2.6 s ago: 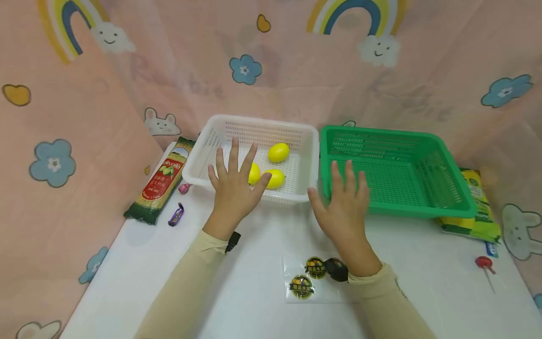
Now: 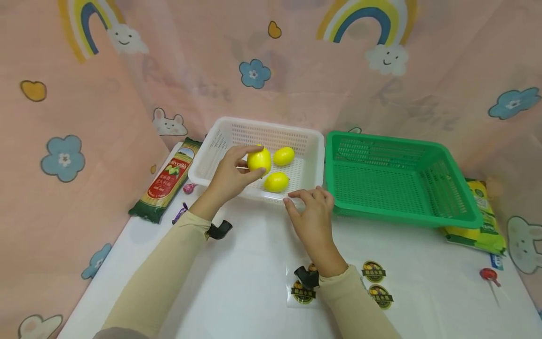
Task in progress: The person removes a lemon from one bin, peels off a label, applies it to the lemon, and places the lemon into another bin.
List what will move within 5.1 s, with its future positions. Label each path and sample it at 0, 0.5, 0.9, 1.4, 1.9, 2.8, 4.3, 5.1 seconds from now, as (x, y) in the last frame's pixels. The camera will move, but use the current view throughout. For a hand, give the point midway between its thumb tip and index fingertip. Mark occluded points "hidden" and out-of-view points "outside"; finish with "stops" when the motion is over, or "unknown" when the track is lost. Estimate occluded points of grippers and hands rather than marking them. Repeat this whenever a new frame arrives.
yellow lemon: (259, 160) (259, 224) (256, 241) (262, 239) stops
round black and gold sticker: (302, 293) (302, 293) (302, 293) (302, 293) (302, 293) (302, 293) (318, 268) (333, 262)
round black and gold sticker: (318, 272) (318, 272) (318, 272) (318, 272) (318, 272) (318, 272) (327, 247) (324, 247)
clear plastic sticker sheet: (354, 282) (354, 282) (354, 282) (354, 282) (354, 282) (354, 282) (351, 256) (348, 257)
left hand: (272, 160) (272, 222) (270, 238) (262, 230) (304, 281) (307, 286) (318, 261) (316, 263)
right hand: (295, 199) (295, 198) (295, 199) (299, 199) (321, 221) (325, 263) (335, 268) (349, 266)

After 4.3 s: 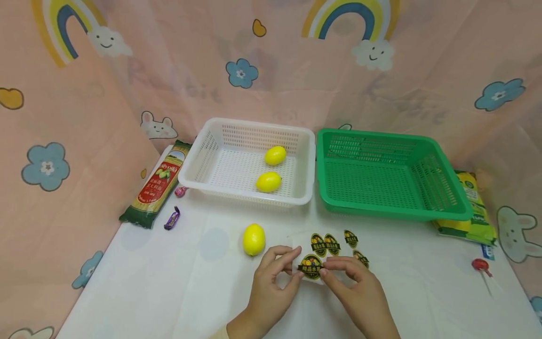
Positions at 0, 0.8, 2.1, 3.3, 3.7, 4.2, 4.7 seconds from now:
yellow lemon: (253, 239) (253, 239) (254, 238) (274, 238) (282, 241) (285, 244) (287, 247)
round black and gold sticker: (311, 266) (326, 260) (326, 260) (307, 254) (296, 250) (292, 249) (291, 250)
clear plastic sticker sheet: (330, 255) (330, 256) (351, 267) stops
left hand: (310, 259) (309, 261) (269, 241) (281, 222) (284, 228) (290, 233) (293, 236)
right hand: (327, 266) (342, 263) (344, 263) (325, 255) (313, 251) (309, 245) (308, 245)

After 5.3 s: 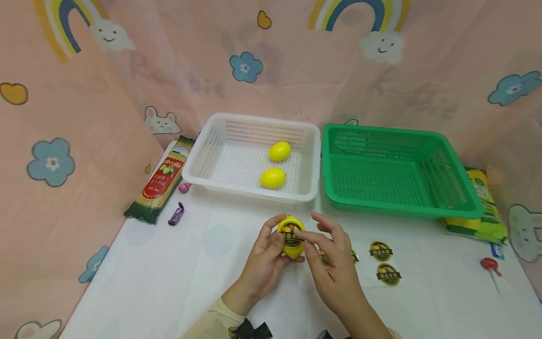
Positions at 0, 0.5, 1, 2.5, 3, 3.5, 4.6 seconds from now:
left hand: (293, 223) (295, 225) (293, 227) (302, 230) (304, 235) (305, 235) (300, 229)
right hand: (308, 238) (300, 236) (304, 236) (309, 232) (308, 228) (314, 226) (426, 199)

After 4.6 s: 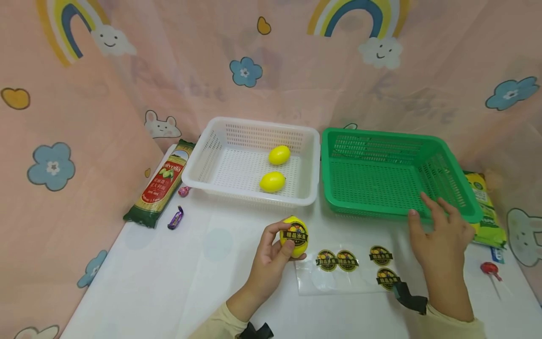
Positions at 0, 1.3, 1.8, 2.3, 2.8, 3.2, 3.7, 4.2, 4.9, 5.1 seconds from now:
yellow lemon: (293, 236) (384, 156) (383, 179) (394, 198) stops
yellow lemon: (273, 182) (273, 182) (273, 182) (273, 182) (273, 182) (273, 182) (273, 182) (272, 183) (272, 174) (272, 161)
round black and gold sticker: (295, 234) (397, 145) (391, 166) (385, 186) stops
left hand: (299, 233) (386, 150) (384, 169) (383, 171) (325, 158) (298, 154) (288, 173) (287, 179) (288, 170) (287, 155)
right hand: (425, 203) (417, 210) (417, 211) (418, 211) (415, 202) (360, 180) (306, 196) (304, 199) stops

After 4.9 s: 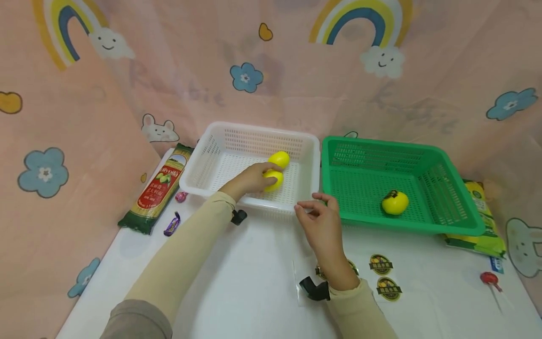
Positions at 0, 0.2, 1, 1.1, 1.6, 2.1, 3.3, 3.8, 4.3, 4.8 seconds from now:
yellow lemon: (272, 180) (272, 166) (271, 234) (268, 237) (265, 247) (272, 248) stops
round black and gold sticker: (320, 270) (320, 270) (320, 270) (320, 270) (320, 270) (320, 270) (328, 281) (320, 269) (318, 261) (320, 263)
clear plastic sticker sheet: (362, 278) (362, 278) (362, 278) (362, 278) (362, 278) (362, 278) (344, 293) (340, 280) (329, 271) (329, 272)
left hand: (288, 175) (287, 160) (282, 226) (281, 229) (278, 238) (275, 235) (339, 276) (335, 266) (331, 253) (332, 256)
right hand: (304, 207) (304, 206) (304, 206) (304, 206) (304, 206) (307, 203) (356, 261) (355, 258) (345, 257) (338, 260)

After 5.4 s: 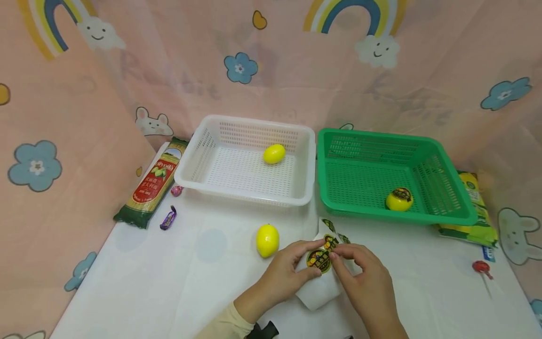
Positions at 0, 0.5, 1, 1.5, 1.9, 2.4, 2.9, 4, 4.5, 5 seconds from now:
yellow lemon: (268, 240) (268, 240) (268, 240) (268, 240) (268, 240) (268, 241) (283, 220) (297, 229) (291, 227) (298, 230)
round black and gold sticker: (318, 260) (319, 262) (335, 254) (342, 250) (347, 248) (338, 246) (320, 235) (301, 231) (290, 228) (298, 234)
clear plastic sticker sheet: (325, 267) (326, 269) (332, 272) (337, 277) (329, 281) stops
left hand: (330, 253) (331, 257) (326, 264) (328, 272) (312, 247) (286, 239) (296, 223) (300, 224) (285, 215) (294, 220)
right hand: (337, 252) (334, 255) (354, 247) (359, 247) (362, 244) (353, 242) (338, 233) (318, 231) (325, 223) (299, 231)

